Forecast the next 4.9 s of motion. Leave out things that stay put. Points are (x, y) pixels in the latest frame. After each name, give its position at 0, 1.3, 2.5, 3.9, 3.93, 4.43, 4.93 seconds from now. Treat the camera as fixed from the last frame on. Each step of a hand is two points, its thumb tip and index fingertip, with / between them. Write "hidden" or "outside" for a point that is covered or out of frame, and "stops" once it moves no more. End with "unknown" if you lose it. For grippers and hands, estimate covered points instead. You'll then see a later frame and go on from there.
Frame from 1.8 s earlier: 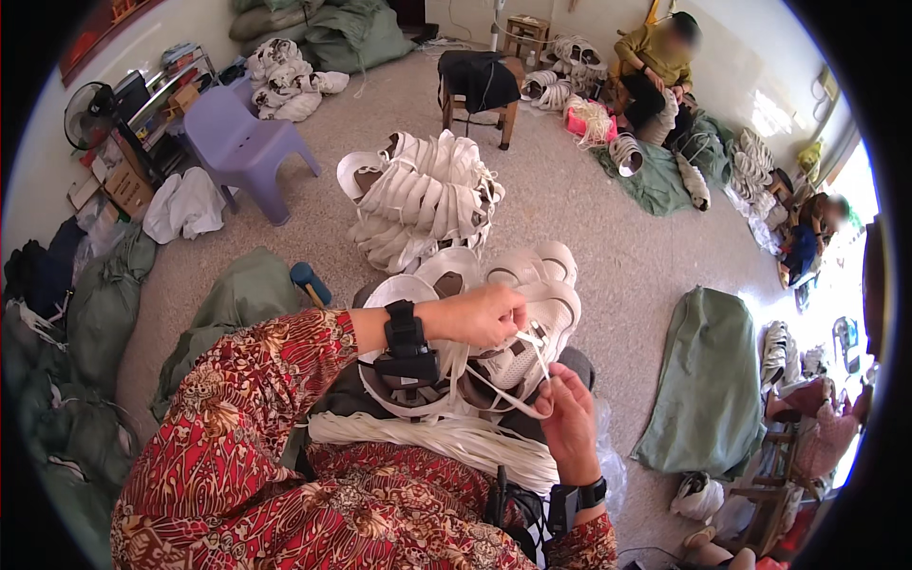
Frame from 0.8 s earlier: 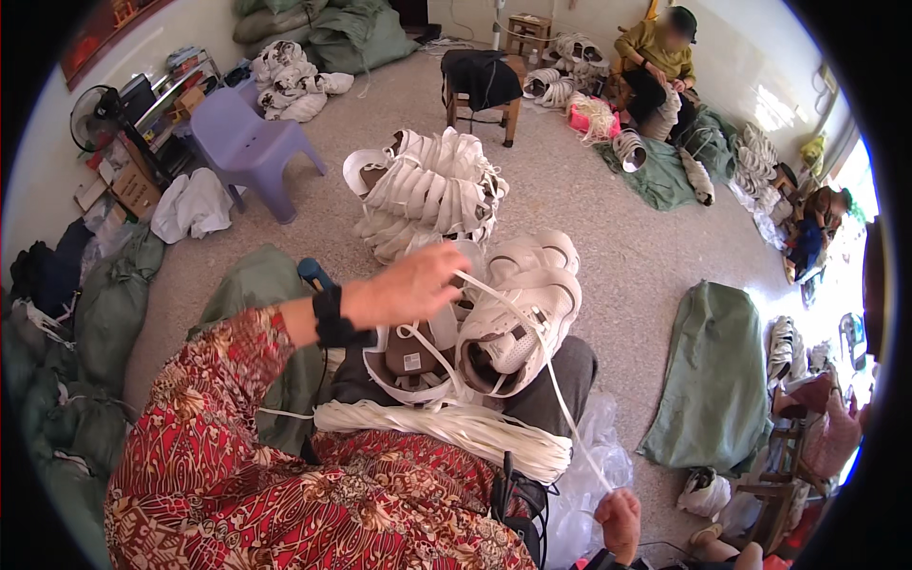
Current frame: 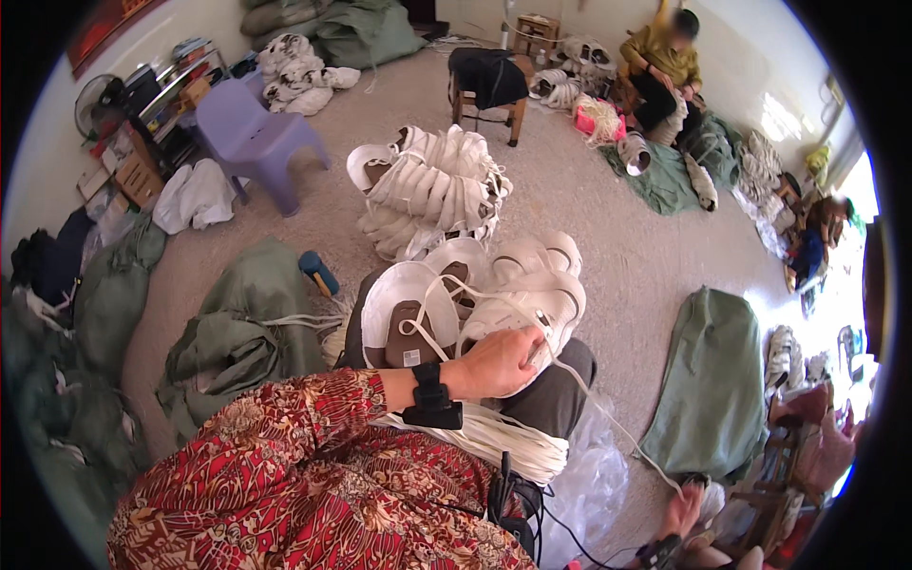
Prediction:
white shoelace: (556, 361) (525, 319) (505, 339) (460, 385) (458, 384) (522, 352) (553, 341)
left hand: (530, 364)/(535, 339) (531, 367)/(543, 342) (468, 327)/(470, 313) (381, 432)/(383, 410) (409, 421)/(414, 395) (517, 334)/(542, 315) (493, 322)/(504, 313)
right hand: (694, 486)/(695, 479) (554, 352)/(555, 356) (540, 352)/(547, 349) (530, 364)/(547, 351) (531, 364)/(547, 352) (545, 368)/(556, 350) (603, 353)/(594, 353)

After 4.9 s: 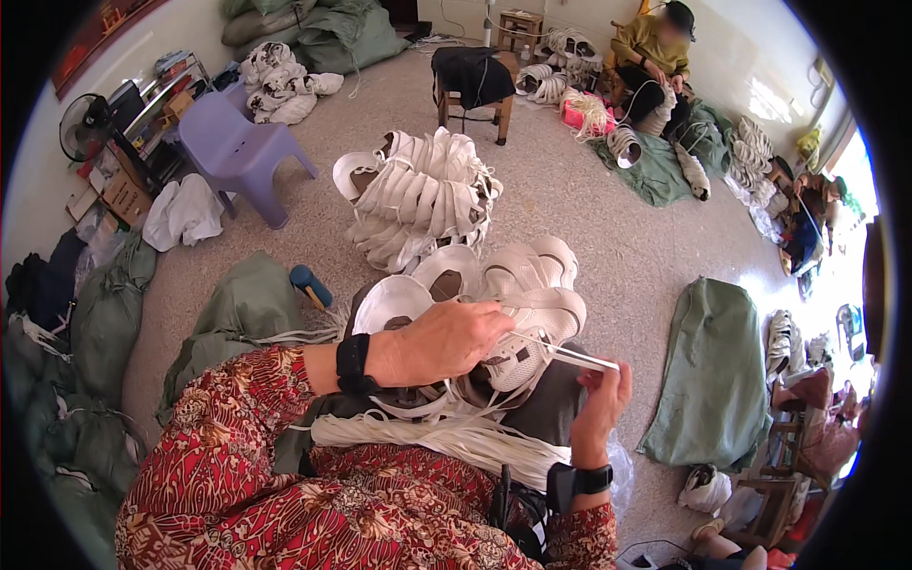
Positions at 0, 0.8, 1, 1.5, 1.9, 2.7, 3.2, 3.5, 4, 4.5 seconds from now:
white shoelace: (559, 353) (564, 360) (563, 360) (560, 352) (545, 328) (545, 327) (546, 327) (532, 321) (517, 310) (559, 353)
left hand: (497, 338)/(508, 328) (514, 322)/(513, 319) (540, 328)/(538, 325) (532, 321)/(531, 322) (519, 305)/(515, 304) (518, 305)/(515, 302) (508, 330)/(517, 310) (502, 323)/(506, 307) (508, 314)/(509, 307) (510, 316)/(515, 297)
right hand: (609, 363)/(600, 362) (637, 409)/(631, 404) (626, 404)/(625, 400) (525, 382)/(535, 392) (524, 365)/(535, 380) (526, 367)/(537, 381) (525, 366)/(538, 371) (521, 345)/(520, 332) (517, 322)/(527, 328) (620, 499)/(620, 512)

